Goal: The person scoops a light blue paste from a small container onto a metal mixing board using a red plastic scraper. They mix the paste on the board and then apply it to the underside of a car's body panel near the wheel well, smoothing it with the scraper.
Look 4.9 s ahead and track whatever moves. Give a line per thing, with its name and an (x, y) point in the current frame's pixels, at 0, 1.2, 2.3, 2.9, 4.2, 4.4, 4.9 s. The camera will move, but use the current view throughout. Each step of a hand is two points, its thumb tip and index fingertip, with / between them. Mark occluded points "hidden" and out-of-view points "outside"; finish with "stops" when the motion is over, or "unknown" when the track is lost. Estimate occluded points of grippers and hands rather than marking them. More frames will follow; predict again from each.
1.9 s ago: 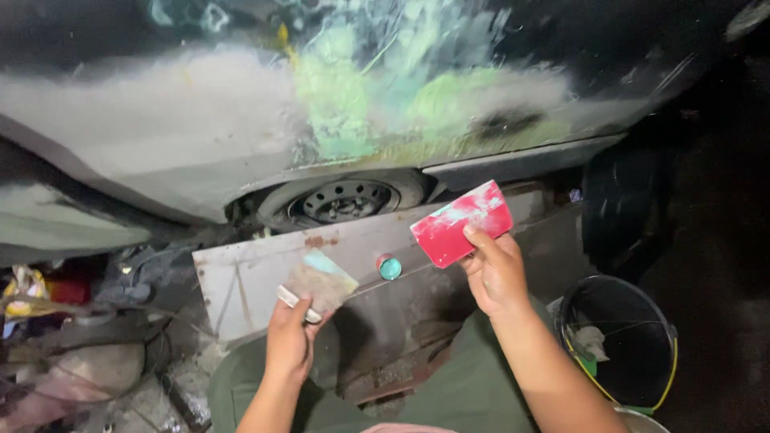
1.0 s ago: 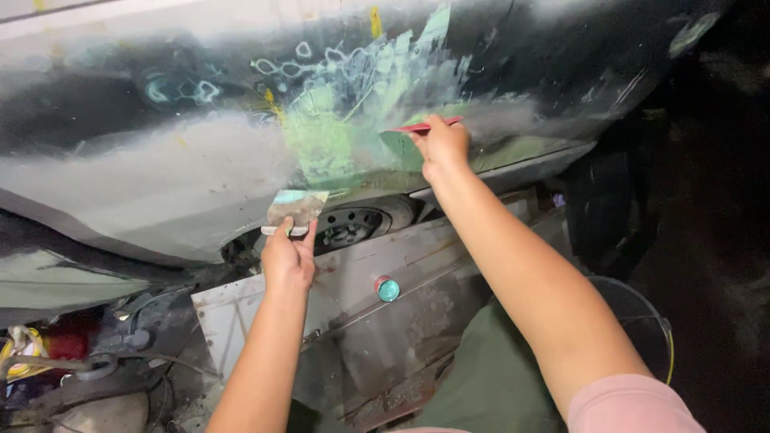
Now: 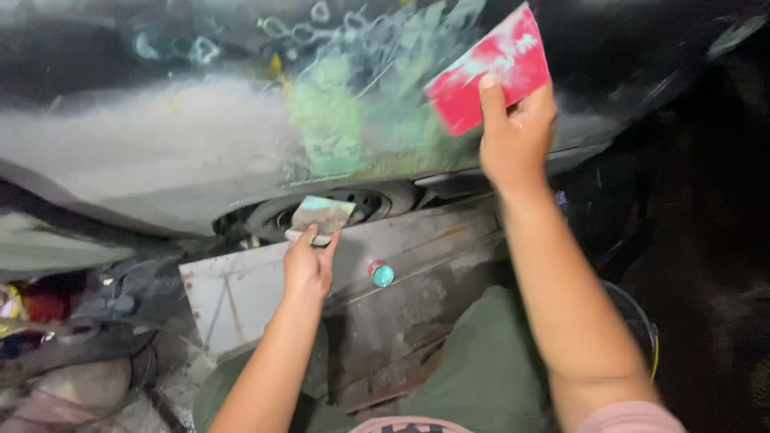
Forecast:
red plastic scraper: (488, 70) (432, 193) (519, 24) (412, 138) (435, 124) (461, 79) (477, 123)
metal mixing board: (320, 219) (327, 250) (320, 198) (314, 134) (338, 154) (345, 123) (272, 153)
left hand: (315, 226)/(308, 222) (319, 262)/(313, 258) (319, 218)/(313, 210) (318, 157)/(328, 133) (326, 150)/(329, 154) (319, 119)/(321, 126) (273, 191)/(262, 152)
right hand: (491, 78)/(505, 67) (445, 205)/(446, 218) (555, 34)/(573, 8) (411, 146)/(398, 133) (440, 114)/(456, 113) (466, 82)/(481, 68) (481, 136)/(502, 108)

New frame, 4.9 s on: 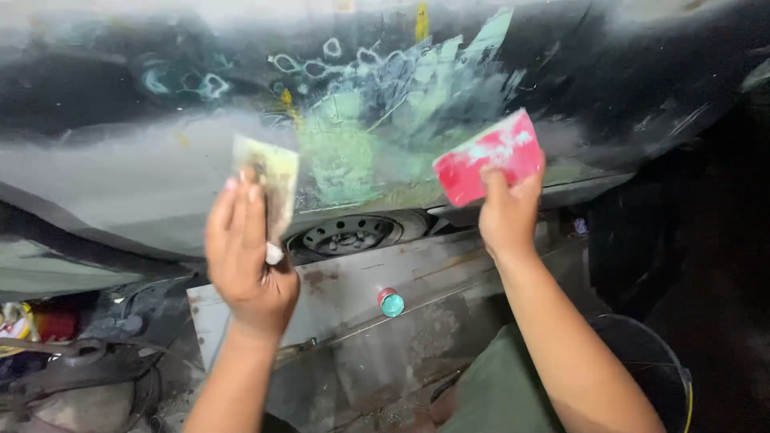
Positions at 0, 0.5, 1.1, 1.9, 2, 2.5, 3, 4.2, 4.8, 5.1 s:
red plastic scraper: (487, 158) (433, 178) (440, 248) (514, 90) (506, 88) (438, 178) (432, 309) (400, 411) (440, 368) (428, 380)
metal mixing board: (266, 192) (326, 177) (345, 242) (271, 149) (260, 152) (327, 177) (347, 333) (351, 388) (341, 427) (388, 420)
left hand: (265, 232)/(254, 192) (328, 200)/(342, 177) (337, 268)/(339, 243) (265, 191)/(258, 139) (282, 228)/(286, 160) (333, 199)/(346, 171) (343, 331)/(341, 325) (344, 396)/(339, 364) outside/(331, 408) outside/(385, 424)
right hand: (492, 170)/(514, 142) (432, 190)/(418, 176) (439, 251)/(447, 241) (512, 108)/(550, 80) (503, 115)/(524, 88) (433, 187)/(419, 170) (431, 310)/(430, 306) (410, 431)/(393, 408) (458, 373)/(454, 366) (442, 382)/(436, 373)

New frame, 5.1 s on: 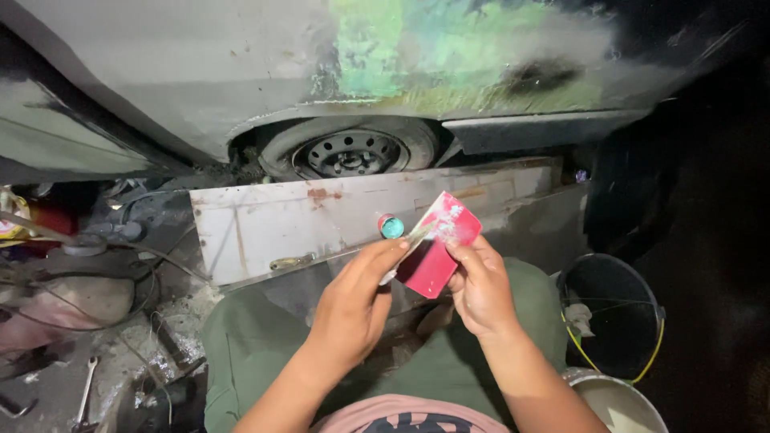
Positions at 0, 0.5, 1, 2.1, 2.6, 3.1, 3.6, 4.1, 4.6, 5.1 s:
red plastic scraper: (438, 244) (463, 230) (436, 263) (427, 256) (464, 232) (403, 296) (415, 271) (452, 233) (411, 268) (449, 268)
metal mixing board: (407, 250) (387, 256) (372, 276) (391, 264) (369, 287) (313, 272) (384, 271) (355, 279) (358, 287) (294, 252)
left hand: (374, 293)/(405, 249) (353, 303)/(380, 259) (373, 282)/(366, 252) (363, 308)/(386, 264) (352, 301)/(355, 279) (298, 284)/(280, 257) (366, 310)/(380, 279) (339, 300)/(350, 276) (351, 290)/(339, 263) (280, 264)/(256, 240)
right hand: (451, 246)/(447, 238) (481, 232)/(476, 222) (462, 282)/(426, 273) (440, 256)/(434, 248) (482, 238)/(477, 230) (419, 309)/(398, 303) (422, 272)/(420, 264) (468, 238)/(464, 220) (419, 291)/(401, 281) (455, 275)/(452, 264)

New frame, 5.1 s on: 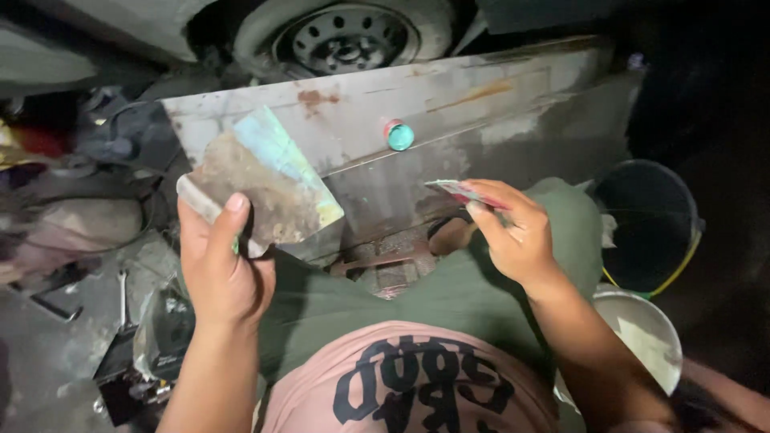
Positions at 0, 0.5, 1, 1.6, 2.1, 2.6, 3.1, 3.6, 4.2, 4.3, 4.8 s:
red plastic scraper: (463, 195) (389, 193) (464, 139) (446, 246) (425, 213) (435, 187) (397, 221) (382, 182) (345, 152) (346, 155) (353, 158)
metal mixing board: (262, 183) (296, 199) (335, 223) (362, 260) (358, 244) (361, 229) (339, 226) (228, 148) (237, 167) (226, 166) (211, 163)
left hand: (244, 200)/(210, 169) (289, 221)/(296, 195) (316, 232)/(305, 207) (342, 258)/(343, 225) (348, 265)/(361, 233) (346, 273)/(363, 235) (318, 224)/(326, 201) (227, 159)/(225, 143) (227, 164)/(222, 162) (218, 166)/(214, 168) (198, 169)/(190, 165)
right hand: (470, 203)/(467, 190) (399, 190)/(395, 184) (476, 166)/(478, 147) (462, 286)/(430, 273) (434, 215)/(427, 203) (454, 191)/(445, 185) (406, 245)/(374, 241) (382, 171)/(372, 168) (346, 143)/(334, 143) (349, 149)/(342, 146) (288, 180)/(280, 178)

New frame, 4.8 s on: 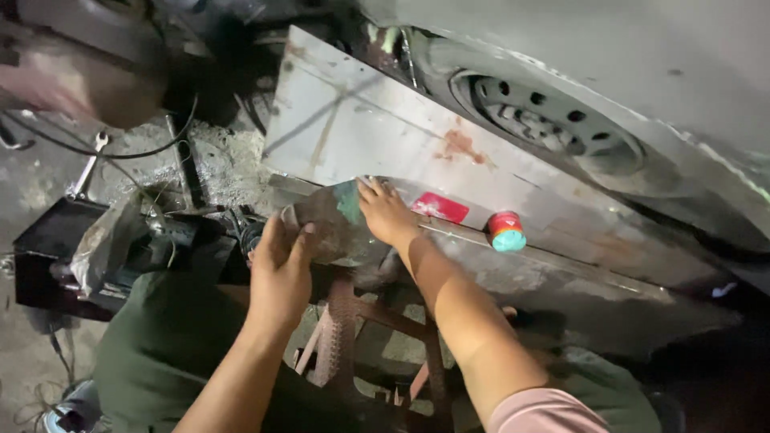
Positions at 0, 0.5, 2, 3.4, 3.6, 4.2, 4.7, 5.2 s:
metal mixing board: (328, 223) (337, 215) (454, 290) (454, 290) (455, 295) (446, 290) (511, 342) outside
small putty knife: hidden hidden (502, 250) (493, 247) (487, 246) (515, 267) (586, 335) outside
left hand: (310, 227)/(298, 203) (320, 219)/(327, 202) (446, 302)/(438, 272) (446, 302)/(435, 275) (448, 305)/(440, 278) (438, 302)/(428, 273) (498, 350)/(492, 309) outside
right hand: (370, 212)/(362, 200) (373, 216)/(366, 196) (514, 268)/(513, 258) (508, 265)/(503, 253) (502, 261)/(498, 249) (519, 285)/(517, 276) (621, 390)/(621, 355) outside

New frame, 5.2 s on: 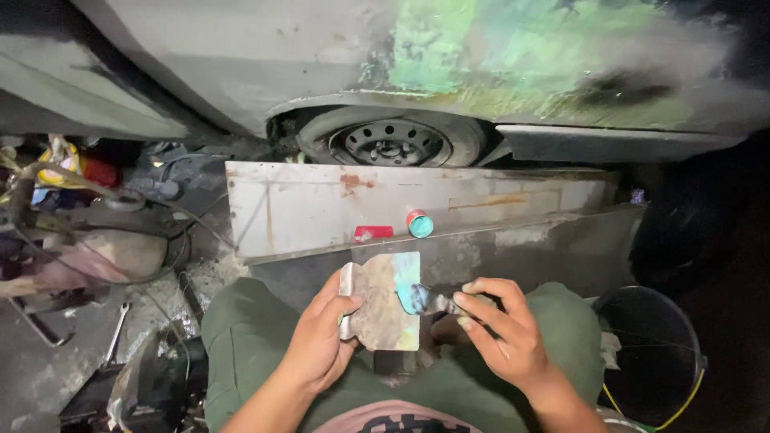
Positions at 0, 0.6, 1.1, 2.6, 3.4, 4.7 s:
metal mixing board: (381, 301) (362, 297) (365, 316) (357, 307) (369, 292) (382, 320)
small putty knife: (440, 303) (473, 294) (438, 304) (466, 294) (452, 322) (428, 316)
left hand: (356, 298)/(365, 264) (337, 308)/(342, 277) (338, 314)/(352, 277) (320, 312)/(327, 275) (352, 317)/(334, 282) (373, 349)/(375, 311)
right hand: (468, 321)/(461, 297) (493, 311)/(483, 288) (459, 319)/(450, 303) (482, 309)/(473, 287) (467, 350)/(467, 321) (434, 338)/(434, 312)

